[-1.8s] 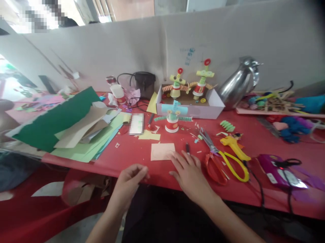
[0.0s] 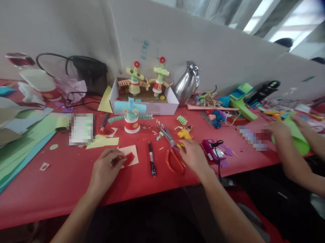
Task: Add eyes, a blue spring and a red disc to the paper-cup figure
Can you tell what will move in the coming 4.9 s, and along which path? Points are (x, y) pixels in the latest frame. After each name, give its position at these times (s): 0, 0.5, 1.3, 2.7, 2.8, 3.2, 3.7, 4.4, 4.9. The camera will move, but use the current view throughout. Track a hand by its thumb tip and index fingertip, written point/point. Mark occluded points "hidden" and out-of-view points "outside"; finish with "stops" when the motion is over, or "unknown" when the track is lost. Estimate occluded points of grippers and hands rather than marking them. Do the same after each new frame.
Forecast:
red paper disc: (128, 159) (117, 160) (117, 159) (116, 159) (117, 159) (116, 159) (116, 159) (117, 159) (128, 159)
yellow hot glue gun: (185, 134) (192, 134) (147, 155) (141, 152) (142, 148) (137, 150) (139, 147) (168, 132) (183, 136)
left hand: (124, 158)/(123, 158) (115, 159)/(115, 156) (118, 168)/(120, 163) (117, 170)/(119, 163) (117, 170)/(119, 163) (118, 169)/(119, 164) (118, 169)/(119, 164) (115, 168)/(119, 164) (123, 166)/(128, 163)
right hand: (183, 146)/(180, 140) (191, 141)/(192, 134) (143, 163)/(147, 163) (137, 161)/(143, 159) (137, 160)/(143, 158) (136, 160)/(144, 158) (136, 158)/(144, 158) (163, 140)/(165, 139) (181, 140)/(186, 139)

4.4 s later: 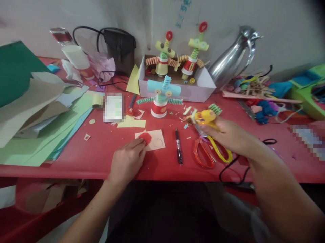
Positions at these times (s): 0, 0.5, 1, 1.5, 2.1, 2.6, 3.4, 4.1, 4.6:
red paper disc: (145, 138) (157, 140) (160, 142) (159, 142) stops
yellow hot glue gun: (207, 117) (218, 125) (214, 129) (212, 130) (214, 134) stops
left hand: (144, 147)/(146, 144) (152, 146)/(156, 144) (164, 156)/(161, 148) (160, 156)/(157, 144) (158, 155)/(156, 142) stops
right hand: (200, 126)/(199, 126) (215, 129)/(220, 130) (212, 134)/(218, 131) (213, 135)/(218, 129) (162, 143)/(161, 145) (166, 143)/(162, 144) (162, 143)/(161, 145) (161, 147)/(159, 149) (163, 148)/(160, 150)

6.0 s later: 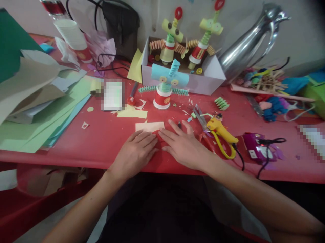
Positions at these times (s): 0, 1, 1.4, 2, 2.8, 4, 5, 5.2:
peach paper card: (150, 129) (150, 129) (150, 129) (151, 134) (167, 159) (170, 167) (179, 174) (178, 176)
red paper disc: (158, 134) (160, 135) (160, 135) (159, 135) (170, 138) (167, 145) (170, 149) (170, 150)
left hand: (156, 149)/(159, 139) (151, 141)/(160, 139) (151, 142)/(160, 138) (156, 131)/(149, 130) (170, 141)/(167, 136) (168, 142)/(165, 142) (171, 146)/(167, 151) (167, 145)/(164, 151)
right hand: (163, 146)/(158, 133) (162, 141)/(162, 143) (164, 143)/(161, 144) (169, 149)/(162, 139) (184, 139)/(178, 145) (178, 145)/(179, 144) (178, 147)/(175, 151) (180, 145)/(176, 152)

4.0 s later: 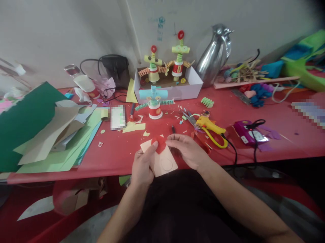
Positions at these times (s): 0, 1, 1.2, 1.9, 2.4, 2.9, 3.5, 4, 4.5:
peach paper card: (160, 159) (168, 163) (168, 165) (173, 172) (168, 165) (144, 142) (140, 141) (140, 139) (138, 133)
red paper disc: (159, 144) (162, 148) (162, 148) (165, 157) (158, 153) (134, 149) (141, 148) (141, 147) (141, 142)
scissors with red and yellow handles: (198, 128) (198, 128) (198, 128) (198, 128) (198, 128) (196, 127) (202, 130) (203, 134) (208, 137)
left hand: (159, 142)/(159, 143) (161, 145)/(161, 150) (158, 144)/(158, 150) (163, 155)/(161, 163) (157, 153)/(160, 153) (139, 147)/(134, 147) (144, 149)/(140, 149) (144, 147)/(142, 146) (145, 142)/(143, 141)
right hand: (165, 142)/(168, 143) (167, 144)/(167, 148) (168, 143)/(168, 150) (165, 153)/(172, 158) (170, 156)/(167, 153) (203, 141)/(201, 138) (209, 142)/(209, 134) (205, 149)/(208, 134) (221, 155)/(202, 153)

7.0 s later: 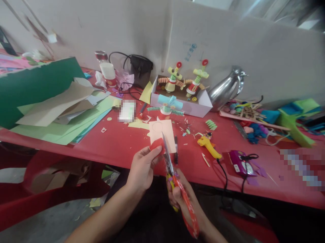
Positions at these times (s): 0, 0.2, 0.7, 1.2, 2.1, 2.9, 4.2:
peach paper card: (162, 136) (162, 136) (162, 137) (162, 137) (164, 136) (168, 140) (169, 150)
red paper disc: (157, 146) (157, 147) (156, 146) (155, 146) (151, 146) (150, 144) (151, 147)
left hand: (163, 147)/(161, 145) (163, 147)/(161, 147) (161, 147)/(160, 147) (160, 148)/(158, 147) (155, 147)/(153, 146) (152, 145)/(150, 144) (156, 146)/(156, 147)

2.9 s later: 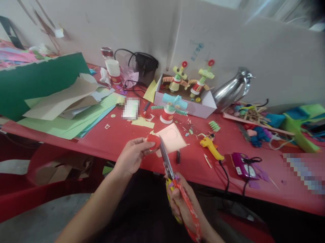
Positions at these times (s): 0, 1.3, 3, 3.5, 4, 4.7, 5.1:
peach paper card: (172, 138) (172, 149) (166, 143) stops
red paper disc: (153, 142) (154, 144) (162, 143) (161, 147) (160, 147) (159, 147) (157, 146)
left hand: (156, 143)/(154, 142) (160, 144)/(160, 145) (165, 145)/(162, 146) (166, 148)/(163, 150) (165, 149)/(161, 151) (162, 149)/(161, 148) (161, 148)/(158, 149)

